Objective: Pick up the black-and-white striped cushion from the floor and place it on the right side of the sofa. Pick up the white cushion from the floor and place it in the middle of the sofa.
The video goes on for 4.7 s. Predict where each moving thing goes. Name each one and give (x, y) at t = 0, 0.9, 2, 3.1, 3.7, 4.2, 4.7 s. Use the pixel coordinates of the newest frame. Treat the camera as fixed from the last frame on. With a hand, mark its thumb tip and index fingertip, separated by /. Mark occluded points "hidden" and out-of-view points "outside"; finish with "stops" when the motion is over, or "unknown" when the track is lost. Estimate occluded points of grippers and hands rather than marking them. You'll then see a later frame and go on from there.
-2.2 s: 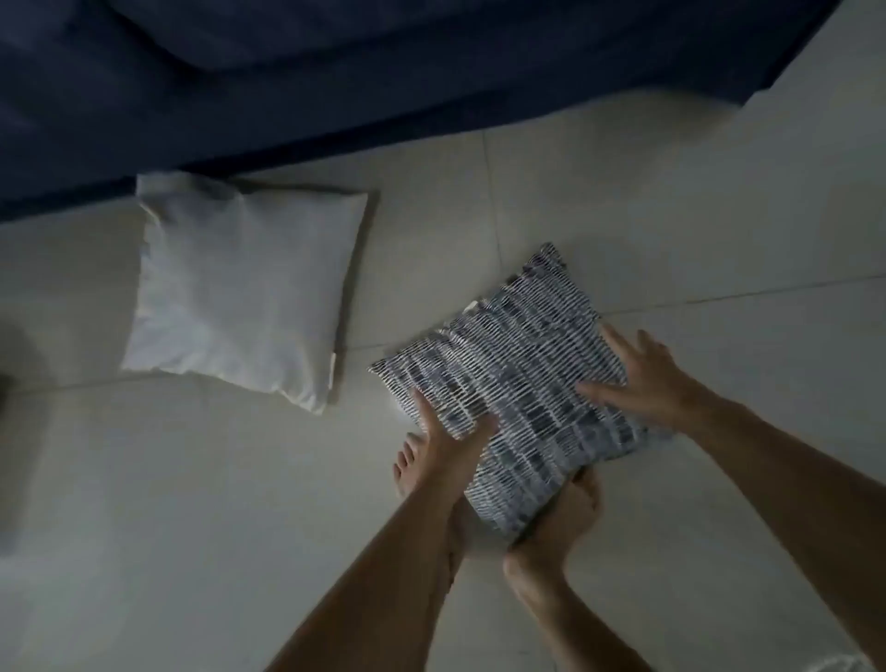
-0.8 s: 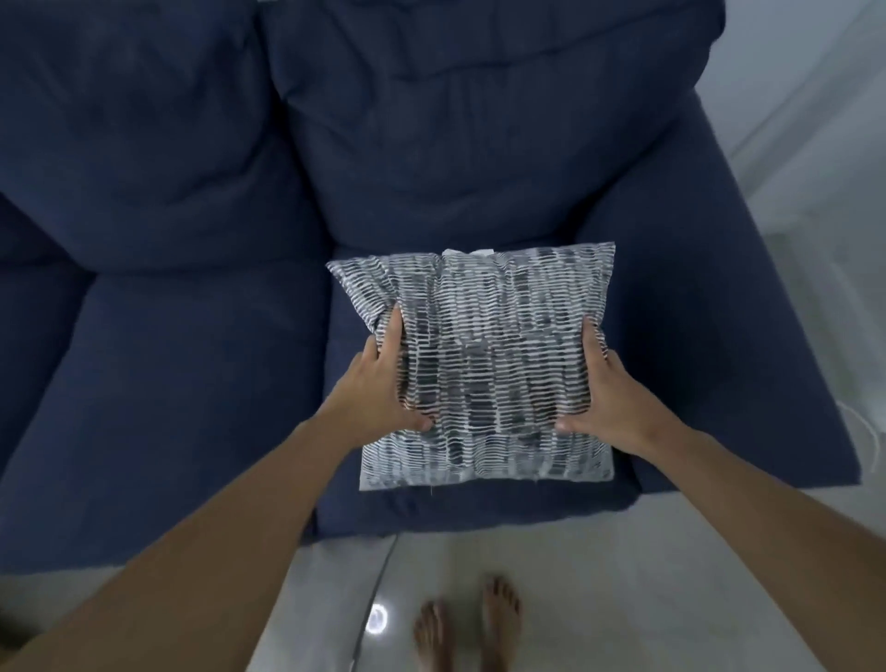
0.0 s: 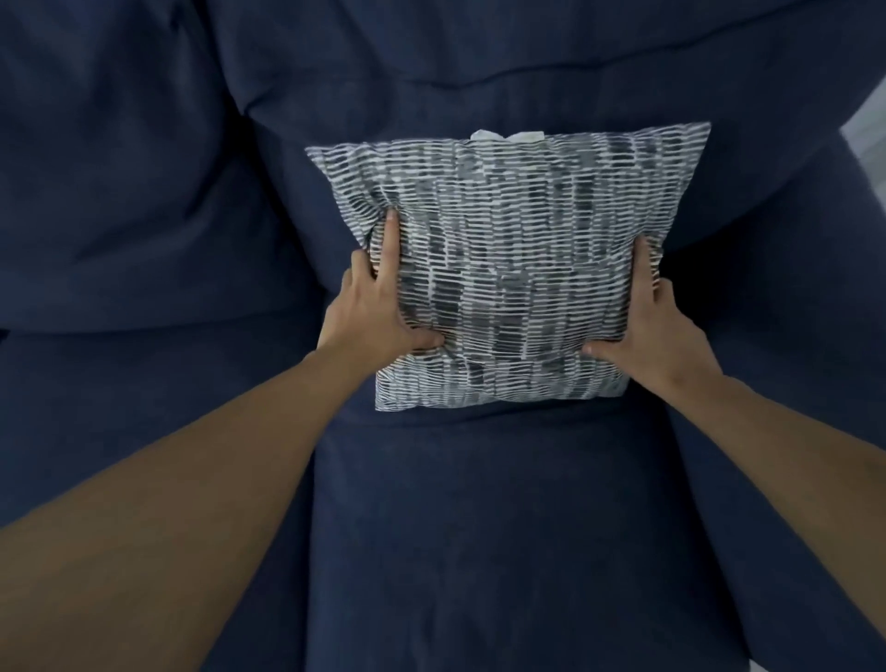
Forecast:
white cushion: outside outside outside outside outside (68, 279) (83, 283)
left hand: (449, 340)/(388, 208) outside outside/(216, 658) outside outside outside outside
right hand: (579, 347)/(643, 236) outside outside outside outside (53, 348)/(51, 231) (60, 353)/(116, 256)

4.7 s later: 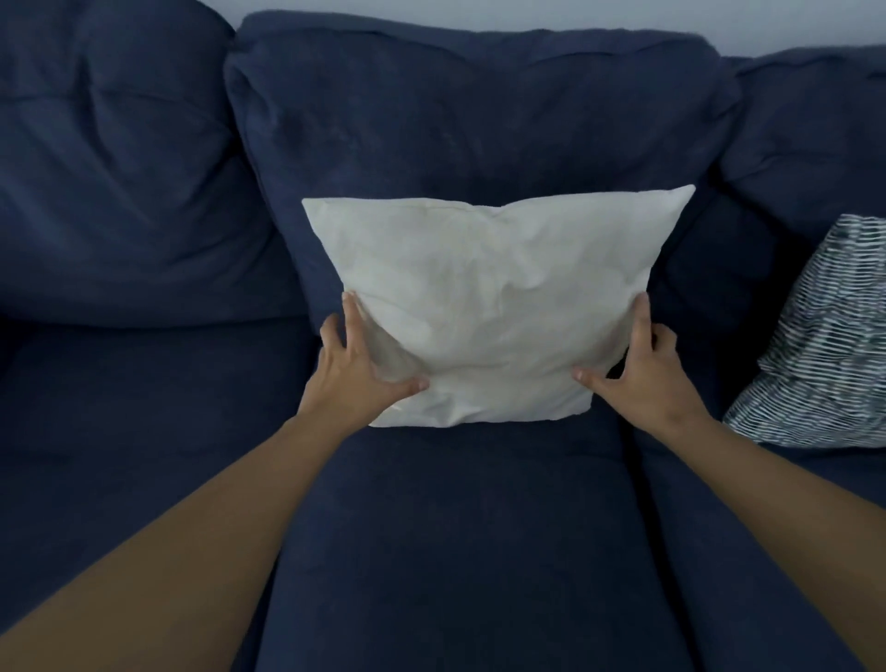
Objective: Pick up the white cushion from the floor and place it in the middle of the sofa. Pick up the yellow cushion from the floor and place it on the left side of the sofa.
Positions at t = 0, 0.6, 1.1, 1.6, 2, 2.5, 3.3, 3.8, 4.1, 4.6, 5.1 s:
white cushion: (491, 308) (373, 339) stops
yellow cushion: outside outside outside outside outside outside outside outside (30, 319) (96, 290) (92, 292)
left hand: (435, 383)/(348, 285) outside/(141, 559) outside outside outside outside outside outside outside outside outside
right hand: (569, 368)/(641, 290) outside/(537, 575) outside outside outside outside outside outside outside outside/(81, 213) (76, 118)/(105, 146)

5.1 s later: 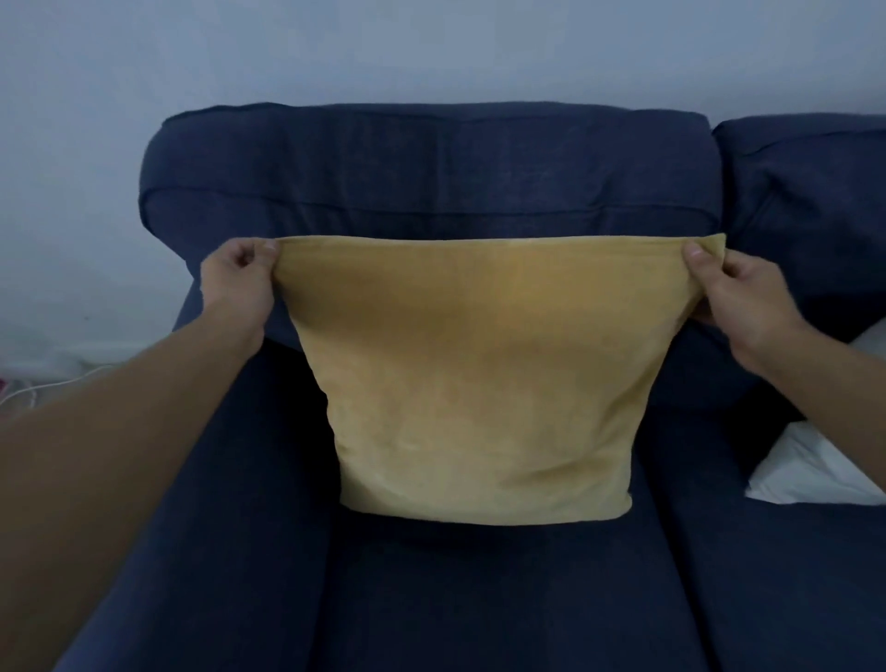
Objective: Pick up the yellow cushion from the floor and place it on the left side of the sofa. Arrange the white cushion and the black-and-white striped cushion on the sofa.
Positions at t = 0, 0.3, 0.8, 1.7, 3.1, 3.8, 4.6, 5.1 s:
white cushion: (838, 443) (838, 443) (838, 443) (838, 443) (882, 367) outside outside outside
yellow cushion: (487, 377) (486, 379) (484, 372) (433, 368) stops
left hand: (269, 241)/(278, 246) (476, 404)/(450, 287) (400, 391)/(363, 265) (818, 539)/(780, 376) outside outside/(882, 306) outside outside
right hand: (683, 238)/(670, 257) (478, 406)/(521, 281) (567, 387)/(601, 264) outside outside outside outside outside

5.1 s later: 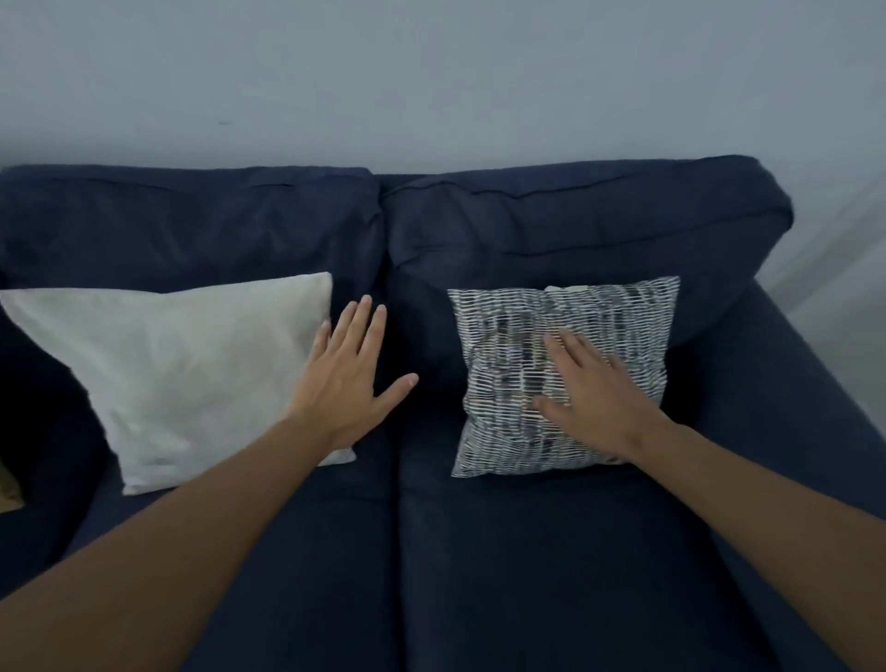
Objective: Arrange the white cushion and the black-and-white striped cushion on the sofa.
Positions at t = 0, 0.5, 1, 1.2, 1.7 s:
left hand: (413, 370)/(377, 303) (562, 408)/(526, 334) (553, 364)/(513, 290) (511, 355)/(461, 291) (468, 293)/(434, 271)
right hand: (533, 392)/(549, 327) (572, 404)/(593, 332) (574, 366)/(579, 298) (605, 349)/(611, 290) (672, 277)/(666, 259)

